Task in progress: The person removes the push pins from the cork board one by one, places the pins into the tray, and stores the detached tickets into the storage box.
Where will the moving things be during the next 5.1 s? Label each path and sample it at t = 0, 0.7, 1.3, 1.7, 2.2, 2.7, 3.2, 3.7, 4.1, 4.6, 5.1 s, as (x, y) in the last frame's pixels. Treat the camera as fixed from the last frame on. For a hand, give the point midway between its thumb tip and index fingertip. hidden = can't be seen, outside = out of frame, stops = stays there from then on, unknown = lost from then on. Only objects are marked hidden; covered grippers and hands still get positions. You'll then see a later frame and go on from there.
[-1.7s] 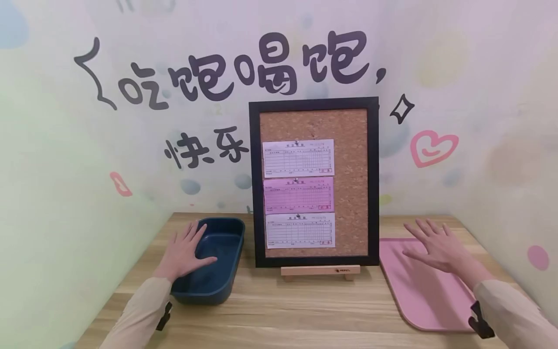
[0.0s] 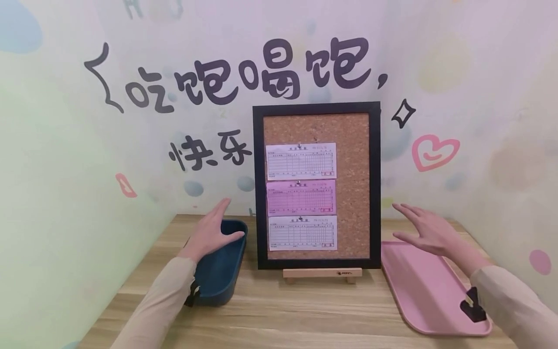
left hand: (236, 215) (256, 194) (262, 181) (263, 171) (264, 160) stops
right hand: (393, 220) (377, 201) (371, 189) (352, 183) (330, 165) (313, 156) (310, 150) (305, 149) (302, 146) stops

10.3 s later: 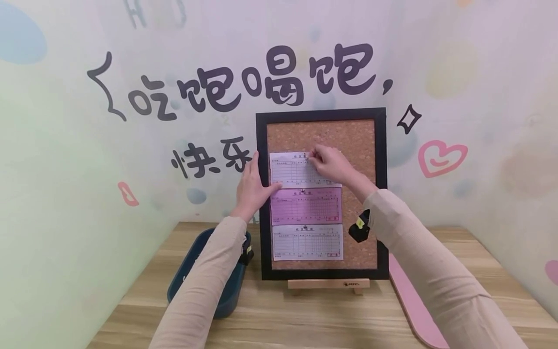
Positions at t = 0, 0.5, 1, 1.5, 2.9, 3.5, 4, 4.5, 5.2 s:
white paper ticket: (305, 170) (305, 170) (305, 170) (305, 170) (302, 169) (296, 169) (290, 170) (273, 178) (249, 203)
small metal push pin: (308, 157) (312, 163) (313, 165) (312, 165) (317, 168) (326, 174) (347, 185) (372, 197) (396, 215)
left hand: (269, 168) (268, 160) (277, 159) (278, 164) (270, 160) (262, 164) (254, 169) (236, 180) (213, 207)
right hand: (309, 160) (312, 166) (312, 168) (312, 168) (317, 171) (325, 179) (346, 190) (370, 202) (394, 218)

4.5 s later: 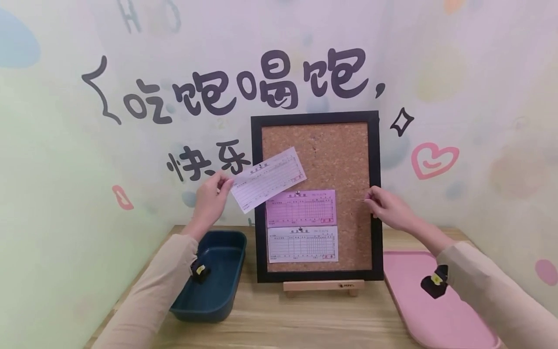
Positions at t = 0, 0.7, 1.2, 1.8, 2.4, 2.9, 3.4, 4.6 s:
white paper ticket: (268, 180) (245, 205) (222, 226) (206, 241) (202, 252) (207, 261) (216, 271) (218, 275)
small metal push pin: (365, 199) (389, 216) (401, 235) (413, 264) (412, 285) (410, 291) stops
left hand: (231, 182) (208, 209) (186, 232) (178, 251) (180, 262) (186, 269) (194, 276) (200, 281)
right hand: (364, 204) (388, 219) (400, 236) (413, 265) (411, 287) (409, 292) stops

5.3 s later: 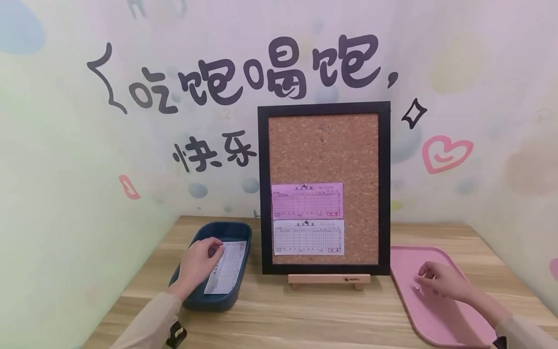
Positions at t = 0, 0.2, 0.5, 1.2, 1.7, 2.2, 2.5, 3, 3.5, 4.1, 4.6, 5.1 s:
left hand: (222, 248) (228, 239) (241, 223) (258, 186) (266, 184) (269, 185) (269, 189) (270, 193) stops
right hand: (414, 278) (412, 265) (407, 240) (371, 209) (342, 203) (327, 199) (319, 194) (314, 190) (312, 188) (309, 186) stops

